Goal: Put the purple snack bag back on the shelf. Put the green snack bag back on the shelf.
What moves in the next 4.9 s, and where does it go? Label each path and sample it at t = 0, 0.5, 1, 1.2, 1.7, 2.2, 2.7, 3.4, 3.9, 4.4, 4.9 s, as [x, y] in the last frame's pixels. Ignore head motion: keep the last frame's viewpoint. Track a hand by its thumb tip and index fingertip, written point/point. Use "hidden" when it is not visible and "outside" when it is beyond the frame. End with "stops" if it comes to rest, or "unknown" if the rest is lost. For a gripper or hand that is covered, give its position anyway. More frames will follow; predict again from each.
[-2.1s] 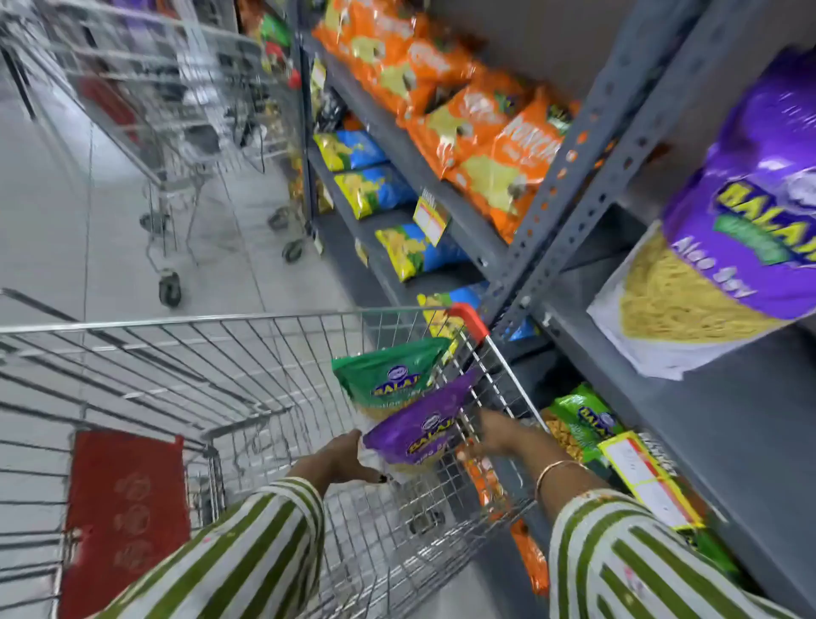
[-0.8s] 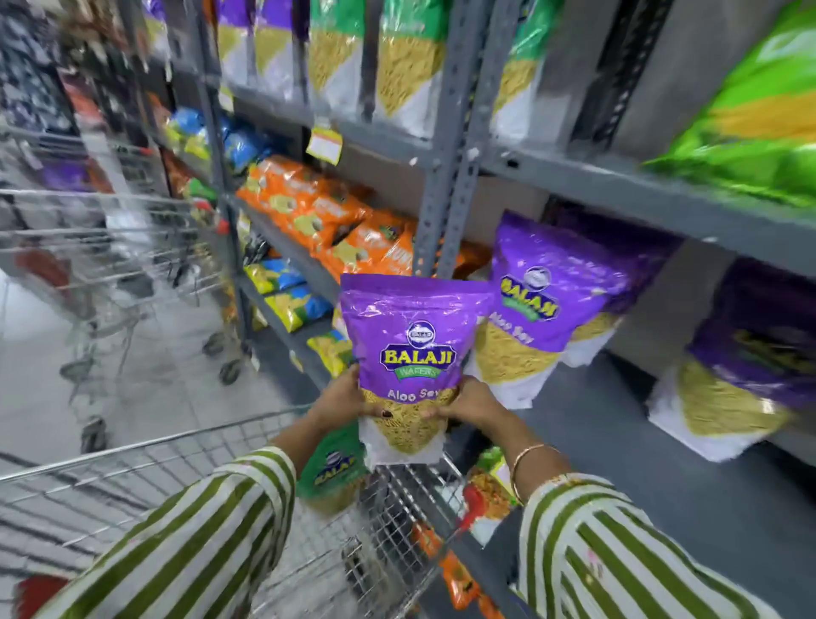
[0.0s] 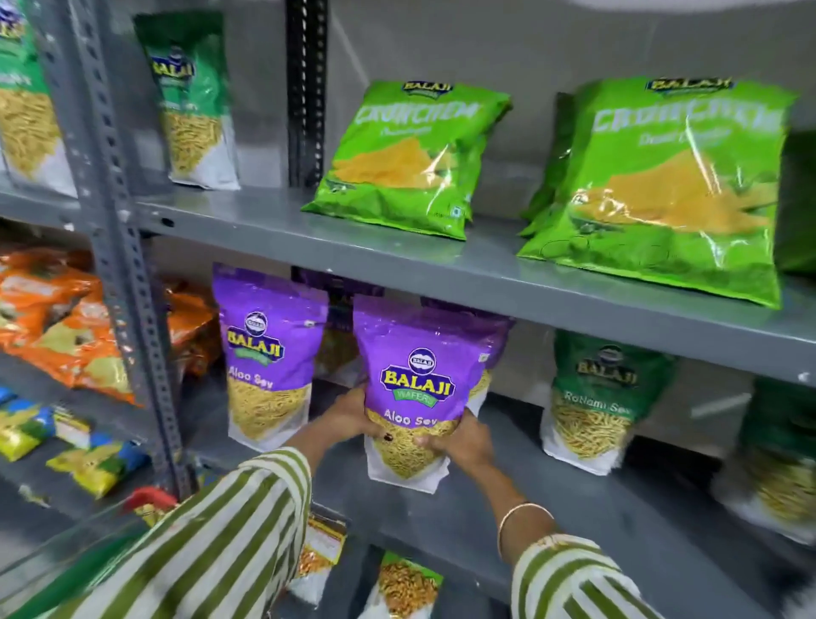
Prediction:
green Balaji Ratlami Sev bag: outside outside outside outside outside [73, 587] [251, 463] [602, 450] [623, 453] [628, 458] [648, 482]
left hand: [387, 445]/[383, 399] [359, 442]/[349, 408] outside outside outside outside [221, 557]/[225, 521] [557, 499]/[551, 471] [581, 500]/[573, 471] [584, 533]/[557, 503] [583, 543]/[545, 506]
right hand: [414, 441]/[438, 410] [405, 455]/[432, 446] [154, 555]/[177, 526] [123, 615]/[136, 573] outside/[135, 610] outside/[135, 583] [280, 536]/[297, 482] [613, 513]/[620, 485] [626, 511]/[633, 487] [613, 549]/[624, 515] [623, 585]/[638, 567]

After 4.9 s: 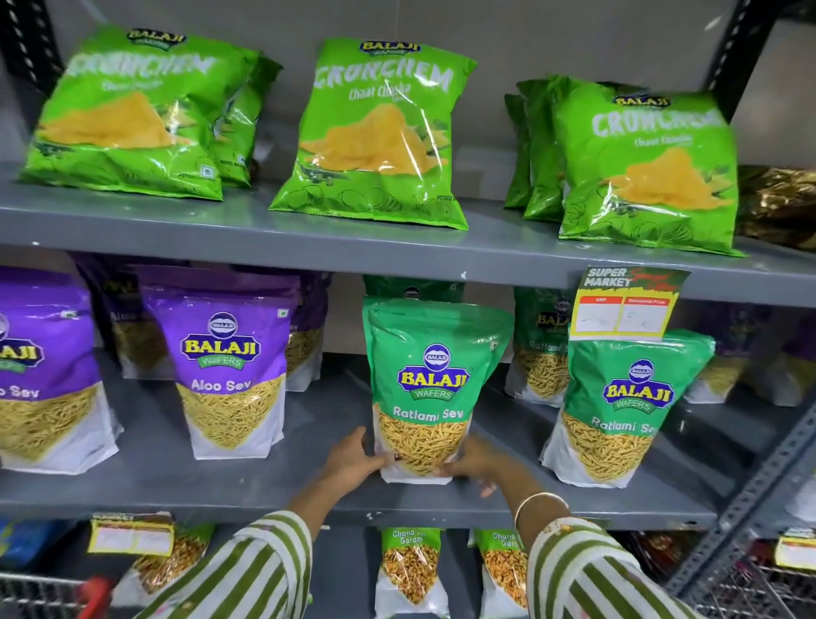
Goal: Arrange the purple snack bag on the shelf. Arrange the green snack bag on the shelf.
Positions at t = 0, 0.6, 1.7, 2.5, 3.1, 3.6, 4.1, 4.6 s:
purple Balaji Aloo Sev bag: [226, 366] [230, 362] [236, 374] [250, 375] stops
green Balaji Ratlami Sev bag: [428, 389] [435, 384] [435, 384] [435, 384] [420, 388] [406, 390] stops
green Balaji Ratlami Sev bag: [625, 408] [625, 408] [625, 408] [625, 408] [625, 408] [625, 408] [606, 406] [603, 403]
left hand: [395, 454]/[371, 435] [223, 433]/[204, 409] [217, 444]/[197, 422] [278, 467]/[256, 450] [402, 456]/[376, 432] [409, 502]/[374, 466] [589, 458]/[550, 412] [588, 451]/[559, 424]
right hand: [423, 475]/[442, 459] [238, 426]/[274, 394] [248, 386]/[261, 372] [362, 482]/[365, 481] [428, 464]/[442, 433] [505, 465]/[518, 468] [618, 468]/[638, 447] [618, 460]/[626, 440]

